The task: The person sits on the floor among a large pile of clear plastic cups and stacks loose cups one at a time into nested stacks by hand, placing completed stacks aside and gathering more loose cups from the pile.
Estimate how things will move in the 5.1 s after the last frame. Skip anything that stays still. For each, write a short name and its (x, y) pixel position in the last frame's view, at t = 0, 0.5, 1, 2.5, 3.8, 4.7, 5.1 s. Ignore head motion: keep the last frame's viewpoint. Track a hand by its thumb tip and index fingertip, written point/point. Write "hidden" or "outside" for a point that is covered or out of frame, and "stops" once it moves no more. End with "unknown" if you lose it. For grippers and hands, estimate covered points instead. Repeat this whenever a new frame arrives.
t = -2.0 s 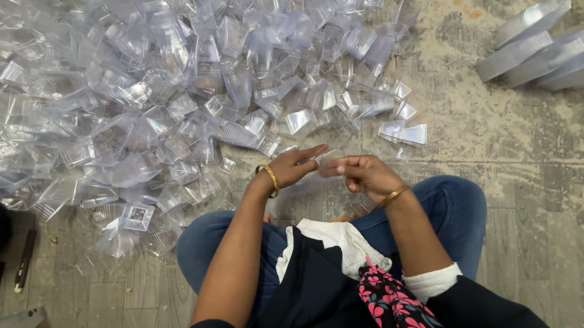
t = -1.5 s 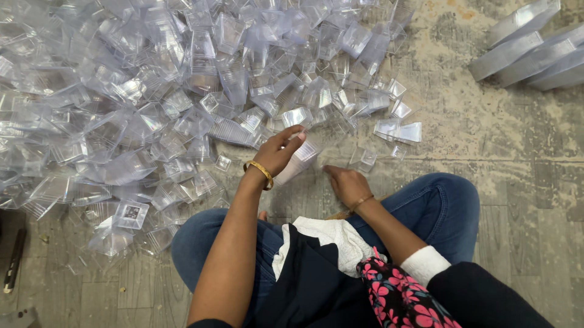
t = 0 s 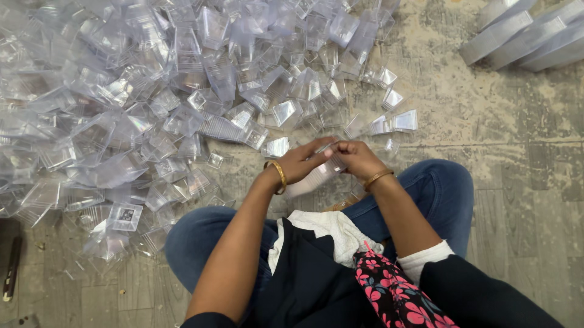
stack of clear plastic cups: (313, 177) (294, 150) (291, 149) (288, 131) (495, 55) stops
stack of clear plastic cups: hidden hidden hidden hidden hidden (281, 158) (291, 150)
clear plastic cup: (404, 120) (378, 125) (343, 137) hidden hidden hidden hidden
left hand: (332, 154)/(334, 138) (294, 122)/(295, 122) (292, 118)/(287, 116) (257, 96)/(294, 98) (224, 104)/(223, 95) (248, 112)/(240, 97) (262, 115)/(258, 106)
right hand: (336, 149)/(331, 148) (395, 117)/(396, 112) (342, 157)/(335, 151) (294, 180)/(314, 136) (371, 92)/(384, 80) (296, 164)/(297, 147) (286, 161)/(299, 127)

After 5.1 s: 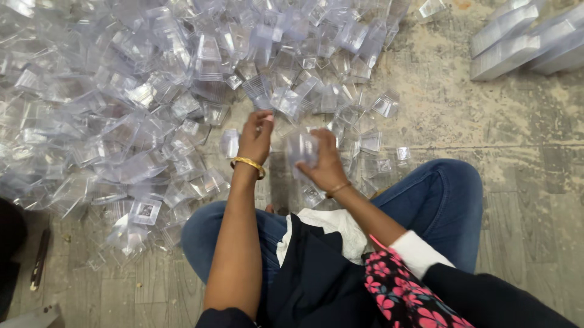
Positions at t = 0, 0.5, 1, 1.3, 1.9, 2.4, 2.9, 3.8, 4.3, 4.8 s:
stack of clear plastic cups: (302, 153) (308, 124) (314, 129) (315, 129) (297, 122) (308, 123) (316, 126) (310, 152) (291, 143) (297, 150)
left hand: (275, 118)/(271, 110) (314, 143)/(301, 104) (327, 147)/(314, 108) (323, 147)/(313, 111) (313, 135)/(292, 104) (320, 140)/(301, 106) (322, 141)/(309, 104) (310, 128)/(312, 128) (293, 119)/(292, 108) (298, 122)/(300, 112)
right hand: (297, 163)/(310, 131) (331, 140)/(328, 118) (332, 139)/(331, 120) (336, 137)/(334, 122) (394, 120)/(396, 106) (350, 127)/(350, 110) (333, 132)/(333, 112) (373, 112)/(381, 92) (320, 145)/(326, 125) (317, 125)/(315, 126)

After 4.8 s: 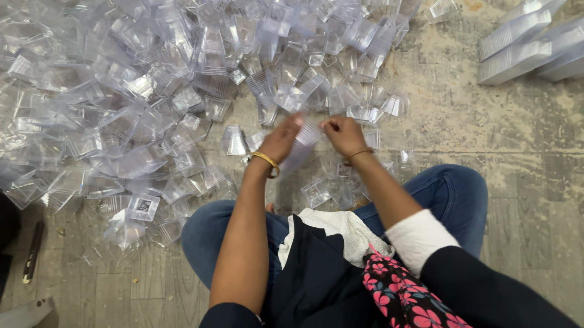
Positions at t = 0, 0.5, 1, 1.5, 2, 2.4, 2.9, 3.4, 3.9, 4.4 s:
stack of clear plastic cups: (299, 149) (304, 158) (300, 158) (301, 148) (305, 151) (391, 132) (497, 75) stops
stack of clear plastic cups: hidden hidden hidden hidden hidden hidden hidden hidden (314, 198) (308, 139)
left hand: (301, 119)/(302, 110) (311, 134)/(309, 121) (306, 123)/(308, 122) (290, 108)/(304, 114) (294, 113)/(312, 119) (284, 112)/(287, 107) (272, 116)/(281, 116) (276, 116)/(283, 115) (309, 196)/(308, 191) (315, 144)/(300, 135)
right hand: (320, 123)/(317, 123) (328, 121)/(325, 122) (353, 131)/(353, 128) (323, 168)/(316, 164) (347, 134)/(332, 105) (377, 139)/(401, 122) (470, 75)/(484, 73) (337, 120)/(333, 108) (377, 181)/(396, 131) (343, 211)/(355, 176)

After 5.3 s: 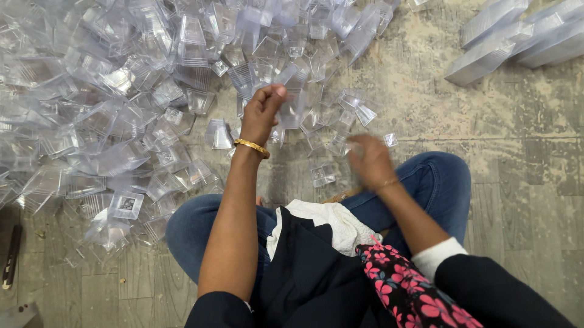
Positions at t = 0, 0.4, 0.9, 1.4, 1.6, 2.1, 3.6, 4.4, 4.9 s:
stack of clear plastic cups: (288, 108) (286, 121) (308, 144) (302, 131) (304, 133) (305, 133) (289, 121) (290, 130) (302, 147)
clear plastic cup: (323, 175) (323, 175) (323, 175) (323, 175) (323, 175) (323, 175) (323, 175) (323, 153) hidden
left hand: (283, 92)/(282, 88) (284, 95)/(286, 98) (316, 125)/(314, 120) (302, 111)/(294, 113) (310, 123)/(292, 115) (301, 108)/(306, 115) (281, 90)/(278, 97) (295, 110)/(281, 110) (309, 116)/(313, 114)
right hand: (348, 148)/(349, 140) (351, 148)/(349, 138) (353, 116)/(360, 101) (349, 88)/(372, 61) (345, 90)/(364, 65) (347, 110)/(346, 104) (322, 127)/(322, 106) (336, 152)/(332, 144) (327, 122)/(322, 118)

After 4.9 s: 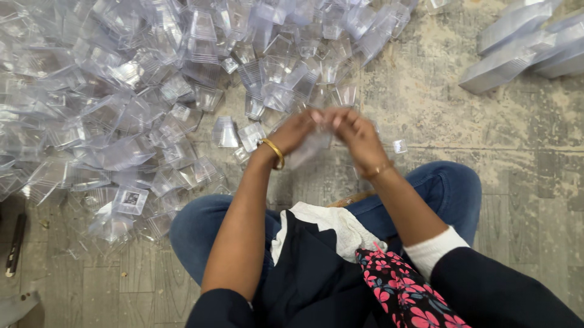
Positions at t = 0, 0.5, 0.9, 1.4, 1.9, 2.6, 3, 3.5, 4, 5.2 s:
stack of clear plastic cups: (308, 148) (223, 90) (250, 87) (267, 100) (311, 151) (307, 149) (301, 134) (304, 135) (305, 125) (298, 117)
left hand: (318, 117)/(321, 115) (186, 81)/(197, 65) (216, 71)/(232, 57) (253, 77)/(258, 77) (325, 125)/(332, 116) (317, 126)/(326, 119) (305, 101)/(316, 98) (306, 99)/(320, 98) (298, 90)/(311, 86) (268, 81)/(298, 74)
right hand: (335, 123)/(330, 119) (246, 161)/(232, 134) (324, 138)/(322, 121) (321, 123)/(319, 123) (333, 132)/(326, 137) (340, 123)/(337, 117) (362, 122)/(357, 121) (365, 118)/(362, 116) (342, 127)/(339, 111) (299, 173)/(324, 115)

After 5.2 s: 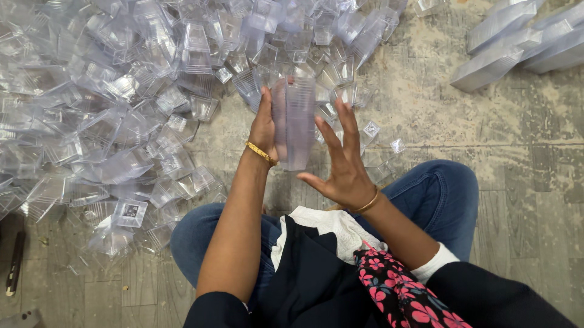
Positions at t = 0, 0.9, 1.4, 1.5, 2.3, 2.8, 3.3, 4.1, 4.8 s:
stack of clear plastic cups: (294, 123) (484, 75) (490, 30) stops
short stack of clear plastic cups: hidden hidden hidden hidden hidden hidden (269, 139) (311, 151) (296, 143)
left hand: (262, 89)/(292, 80) (244, 100)/(248, 94) (219, 27)/(199, 3) (200, 6)/outside (287, 96)/(262, 64) (252, 169)/(236, 164) (270, 140)/(266, 126) (317, 147)/(316, 126) (300, 122)/(298, 109)
right hand: (297, 178)/(319, 120) (521, 59)/(502, 53) (375, 32)/(393, 12) (359, 15)/outside (326, 76)/(333, 45) (380, 121)/(407, 104) (327, 174)/(326, 158) (335, 142)/(329, 140) (371, 116)/(383, 117)

